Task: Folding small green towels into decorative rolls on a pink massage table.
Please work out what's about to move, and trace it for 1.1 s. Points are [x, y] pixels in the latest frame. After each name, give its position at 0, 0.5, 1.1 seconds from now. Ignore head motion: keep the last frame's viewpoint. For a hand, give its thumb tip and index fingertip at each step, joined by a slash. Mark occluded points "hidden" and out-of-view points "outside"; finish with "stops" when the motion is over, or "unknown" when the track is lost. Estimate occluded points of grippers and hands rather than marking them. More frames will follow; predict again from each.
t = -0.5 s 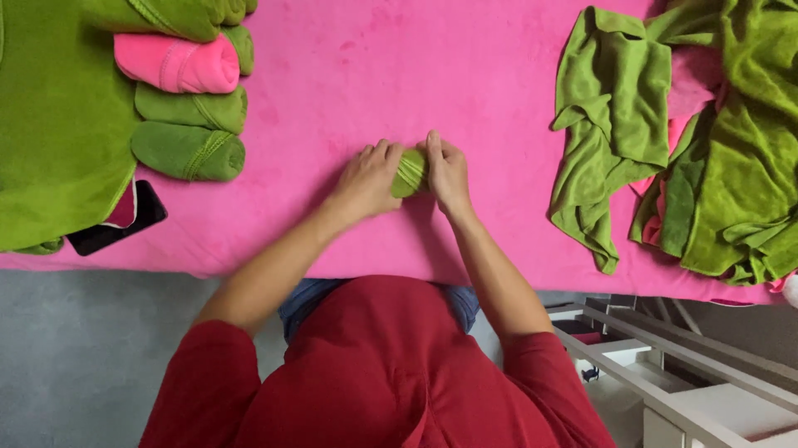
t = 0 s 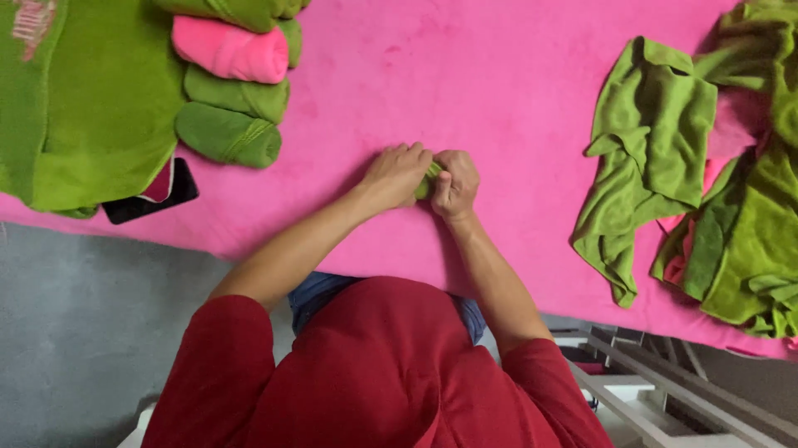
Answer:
rolled green towel: [414, 178] [386, 179] [273, 148]
left hand: [409, 197]/[426, 159] [386, 214]/[395, 143] [285, 180]/[297, 125]
right hand: [443, 178]/[430, 156] [442, 228]/[466, 169] [449, 210]/[469, 174]

